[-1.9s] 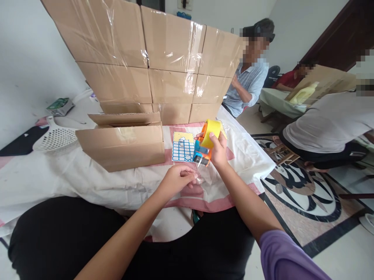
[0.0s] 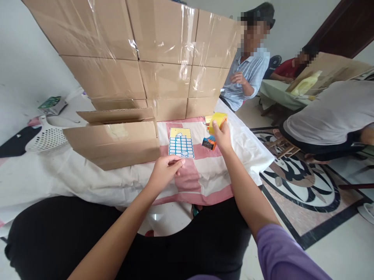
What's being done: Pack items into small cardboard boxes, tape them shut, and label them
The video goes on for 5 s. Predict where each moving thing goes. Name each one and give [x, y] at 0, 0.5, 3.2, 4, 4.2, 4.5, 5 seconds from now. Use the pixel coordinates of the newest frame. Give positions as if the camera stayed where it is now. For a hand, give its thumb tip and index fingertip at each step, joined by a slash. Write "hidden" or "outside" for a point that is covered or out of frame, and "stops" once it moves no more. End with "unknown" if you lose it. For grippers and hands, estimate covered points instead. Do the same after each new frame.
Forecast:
small cardboard box with tape patch: [117, 140] [117, 140] [131, 146] [132, 145] stops
strip of clear tape: [186, 162] [174, 154] [126, 122] [117, 129] [122, 130] [122, 130] [125, 131]
left hand: [185, 161]/[183, 166] [174, 155]/[176, 161] unknown
right hand: [214, 119]/[213, 121] [212, 128]/[215, 130] [127, 113]/[126, 114] [117, 122]/[114, 120] [122, 126]/[121, 124] [122, 124]/[124, 127] [125, 125]/[126, 128]

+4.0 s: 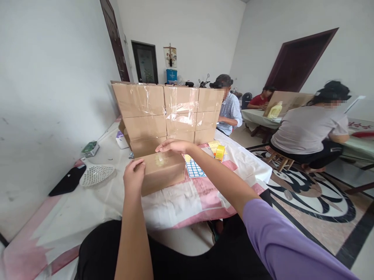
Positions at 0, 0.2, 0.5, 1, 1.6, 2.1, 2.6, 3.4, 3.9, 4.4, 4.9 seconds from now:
left hand: [143, 164]/[143, 160] [143, 164]/[143, 160] [143, 164]/[143, 160] [143, 164]/[142, 160] [143, 164]/[144, 161] [162, 166]/[163, 162] [162, 167]/[164, 166] [170, 167]/[167, 161] [187, 173]/[185, 176] [205, 190]/[205, 184] [204, 190]/[205, 184]
right hand: [160, 153]/[158, 152] [160, 156]/[159, 155] [158, 155]/[160, 157] [159, 156]/[159, 158] [158, 156]/[159, 158] [158, 155]/[159, 157] [158, 156]/[162, 153] [201, 160]/[202, 160] [204, 162]/[198, 160] [195, 164]/[190, 162] [195, 159]/[193, 160]

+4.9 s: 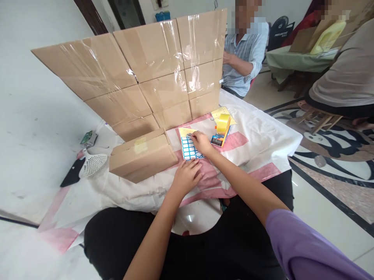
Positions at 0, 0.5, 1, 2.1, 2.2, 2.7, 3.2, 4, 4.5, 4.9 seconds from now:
left hand: [202, 173]/[204, 166] [198, 168]/[200, 165] [151, 151]/[147, 142] [136, 157]/[146, 151] stops
right hand: [192, 137]/[190, 138] [193, 143]/[189, 144] [180, 153]/[167, 151] [173, 150]/[166, 137] [174, 150]/[167, 138] [173, 150]/[166, 137] [172, 151]/[166, 136] [172, 151]/[167, 137] [172, 150]/[168, 138] [170, 151]/[170, 149]

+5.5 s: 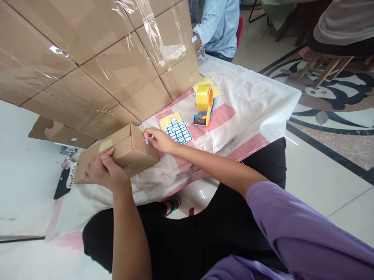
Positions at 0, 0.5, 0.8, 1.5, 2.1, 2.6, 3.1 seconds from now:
small cardboard box with tape patch: [117, 156] [117, 155] [117, 155] [116, 155] [110, 156] [99, 158] [95, 159]
small blue-edged label sticker: [147, 142] [147, 141] [147, 141] [147, 141] [165, 117] [167, 121] [168, 121]
left hand: [102, 158]/[114, 149] [102, 158]/[115, 149] [102, 158]/[115, 150] [102, 158]/[115, 149] [104, 156]/[117, 149] [107, 155]/[116, 150] [111, 158]/[111, 150]
right hand: [149, 138]/[148, 140] [149, 139]/[147, 140] [148, 138]/[149, 140] [151, 139]/[149, 140] [166, 115]/[162, 115] [169, 121]/[170, 119] [176, 127]/[173, 128]

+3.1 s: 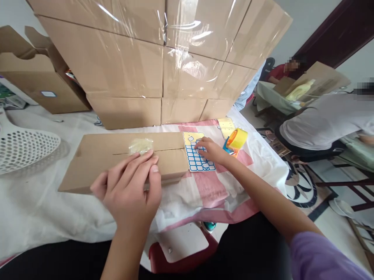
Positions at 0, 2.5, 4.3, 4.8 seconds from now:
small cardboard box with tape patch: [129, 161] [118, 162] [248, 111] [248, 111]
small cardboard box with open flaps: [41, 76] [41, 76] [45, 73] outside
right hand: [200, 150]/[195, 149] [171, 191]/[184, 132] [264, 145]/[271, 138] [271, 148]/[277, 144]

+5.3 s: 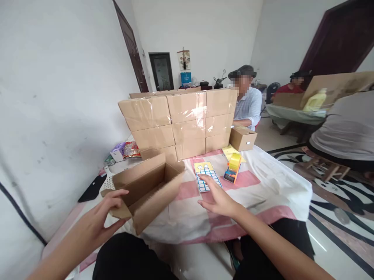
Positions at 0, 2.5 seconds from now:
small cardboard box with open flaps: [146, 191] [171, 171]
green and white drink carton: [110, 159] [96, 152]
left hand: [122, 216]/[121, 205] [101, 155]/[96, 148]
right hand: [201, 199]/[199, 176] [111, 218]/[113, 216]

